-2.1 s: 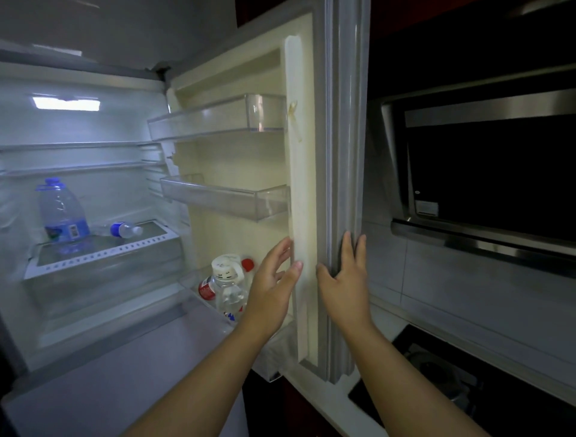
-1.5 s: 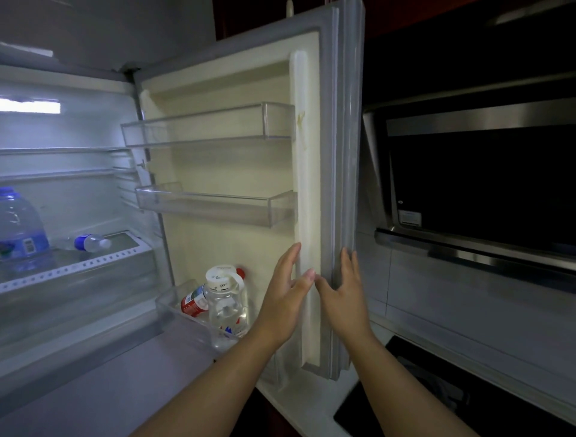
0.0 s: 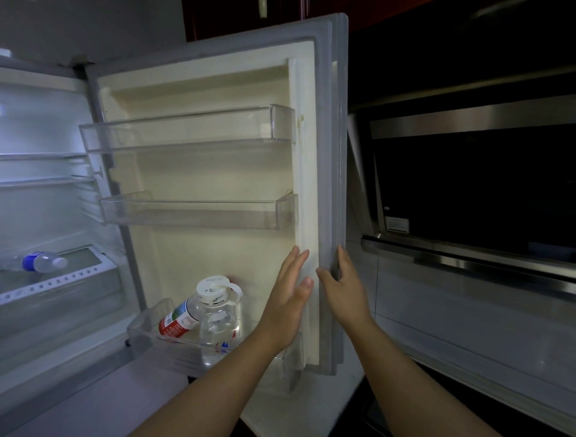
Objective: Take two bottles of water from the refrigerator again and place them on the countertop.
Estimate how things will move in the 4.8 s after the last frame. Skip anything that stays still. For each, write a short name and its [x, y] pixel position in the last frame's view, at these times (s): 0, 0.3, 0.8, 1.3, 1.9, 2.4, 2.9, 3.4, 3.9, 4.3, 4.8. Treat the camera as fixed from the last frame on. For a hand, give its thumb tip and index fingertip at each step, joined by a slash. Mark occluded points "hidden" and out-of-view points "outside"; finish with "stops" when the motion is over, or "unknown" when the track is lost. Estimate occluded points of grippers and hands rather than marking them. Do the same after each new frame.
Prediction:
red-capped water bottle with red label: [184, 316] [184, 316] [184, 316] [184, 316] [184, 316] [186, 308] [179, 294] [159, 277] [152, 289] [160, 292] [204, 302]
clear reusable bottle with white loop lid: [219, 323] [219, 323] [219, 323] [219, 323] [219, 323] [221, 319] [224, 305] [222, 288] [218, 288] [226, 291] [277, 316]
left hand: [311, 276]/[311, 249] [314, 274]/[317, 250] [316, 274]/[316, 251] [231, 280]/[242, 268] [190, 291]/[195, 273] [195, 327]/[192, 307] [190, 314]/[188, 294] [179, 293]/[174, 270] [172, 305]/[173, 278] [180, 313]/[182, 282] [220, 333]/[229, 299]
right hand: [320, 266]/[341, 242] [317, 260]/[342, 241] [314, 265]/[342, 242] [244, 280]/[270, 243] [201, 300]/[263, 269] [200, 335]/[202, 314] [200, 317]/[215, 296] [194, 295]/[217, 272] [191, 293]/[210, 272] [195, 297]/[217, 269] [235, 323]/[265, 292]

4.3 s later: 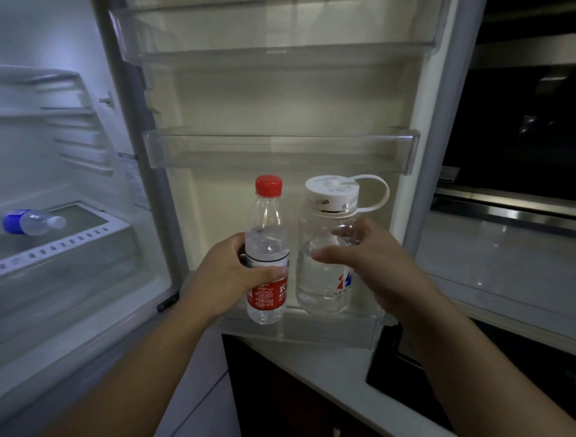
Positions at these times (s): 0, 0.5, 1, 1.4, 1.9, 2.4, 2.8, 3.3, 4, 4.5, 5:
red-capped water bottle with red label: [267, 251] [339, 260] [494, 304] outside hidden hidden hidden hidden hidden hidden outside
clear reusable bottle with white loop lid: [328, 247] [408, 271] outside outside hidden hidden hidden hidden hidden hidden outside
left hand: [282, 274]/[274, 238] [350, 293]/[347, 256] [500, 347]/[496, 296] outside unknown
right hand: [312, 254]/[324, 222] [387, 281]/[402, 245] outside outside unknown

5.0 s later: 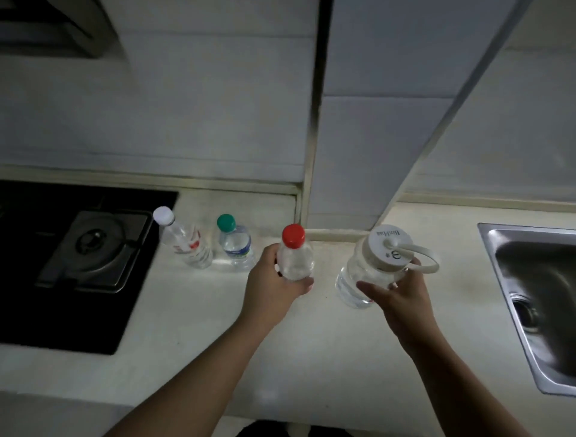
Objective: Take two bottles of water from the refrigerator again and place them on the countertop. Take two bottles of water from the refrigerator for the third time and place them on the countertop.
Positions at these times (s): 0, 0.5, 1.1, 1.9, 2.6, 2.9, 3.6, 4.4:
red-capped water bottle with red label: [294, 258] [307, 248] [314, 249] [315, 252] [319, 273] [319, 273] [319, 273] hidden
clear reusable bottle with white loop lid: [371, 268] [371, 253] [368, 257] [369, 262] [377, 284] [377, 284] [377, 284] hidden
left hand: [318, 280]/[292, 245] [324, 265]/[306, 241] [325, 266]/[314, 239] [334, 264]/[291, 227] [327, 201]/[269, 158] [405, 232]/[238, 111] unknown
right hand: [360, 288]/[375, 253] [358, 271]/[366, 248] [352, 273]/[363, 252] [353, 273]/[371, 247] [482, 185]/[467, 144] outside/[573, 59] unknown

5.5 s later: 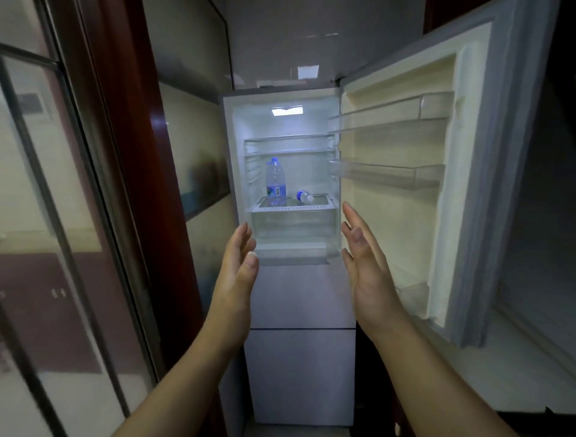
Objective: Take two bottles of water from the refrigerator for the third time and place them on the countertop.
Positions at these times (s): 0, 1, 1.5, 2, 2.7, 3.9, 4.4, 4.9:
white-capped water bottle with blue label: [302, 196] [302, 196] [302, 196] [300, 194] [298, 183] [299, 185] stops
left hand: [258, 258]/[245, 219] [253, 187]/[253, 180] [280, 169]/[271, 169] [287, 182]/[276, 178] [289, 184]/[281, 176] [284, 187]/[270, 179] stops
right hand: [348, 235]/[338, 199] [289, 170]/[290, 164] [294, 176]/[303, 173] [300, 199]/[305, 198] [293, 170]/[300, 168] [290, 185]/[300, 180] stops

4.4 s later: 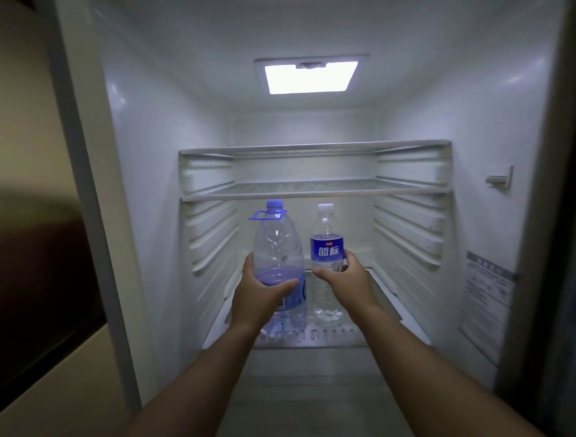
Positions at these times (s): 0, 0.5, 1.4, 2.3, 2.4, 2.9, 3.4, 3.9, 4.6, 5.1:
large water bottle with blue cap and handle: [279, 268] [280, 283] [317, 357] hidden hidden hidden hidden hidden hidden hidden
white-capped water bottle with blue label: [328, 262] [333, 278] [463, 383] hidden hidden hidden hidden hidden hidden hidden
left hand: [296, 283]/[265, 254] [308, 308]/[265, 268] outside/[294, 324] unknown
right hand: [313, 268]/[330, 251] [318, 284]/[338, 263] [429, 415]/[456, 352] unknown

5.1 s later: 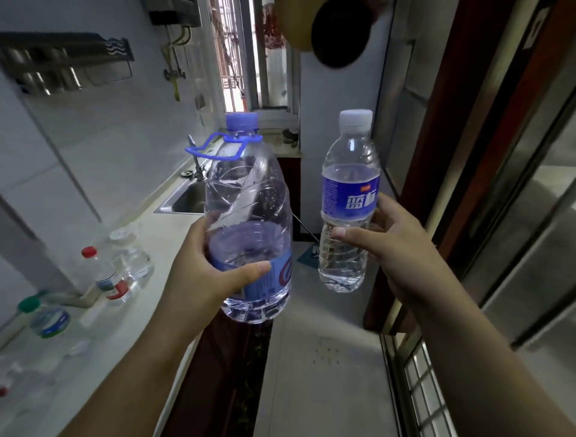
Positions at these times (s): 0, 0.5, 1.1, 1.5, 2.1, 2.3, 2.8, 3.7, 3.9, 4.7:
large water bottle with blue cap and handle: [248, 219] [300, 157] [246, 139] [213, 141] [187, 145] [181, 151] [152, 194] [158, 213] [158, 209] [171, 181]
white-capped water bottle with blue label: [348, 202] [355, 149] [281, 126] [234, 130] [193, 140] [186, 150] [171, 183] [173, 199] [172, 196] [179, 162]
left hand: [264, 273]/[231, 212] [320, 184]/[287, 155] [262, 155]/[238, 141] [229, 154]/[204, 147] [205, 158]/[180, 157] [198, 163]/[173, 163] [169, 201]/[146, 205] [176, 216]/[149, 221] [177, 211]/[146, 221] [169, 178]/[137, 193]
right hand: [335, 235]/[342, 200] [348, 171]/[349, 149] [279, 142]/[277, 127] [238, 144]/[231, 132] [197, 152]/[187, 142] [192, 160]/[181, 152] [177, 191]/[168, 182] [178, 206]/[171, 199] [179, 204]/[171, 196] [174, 162]/[164, 154]

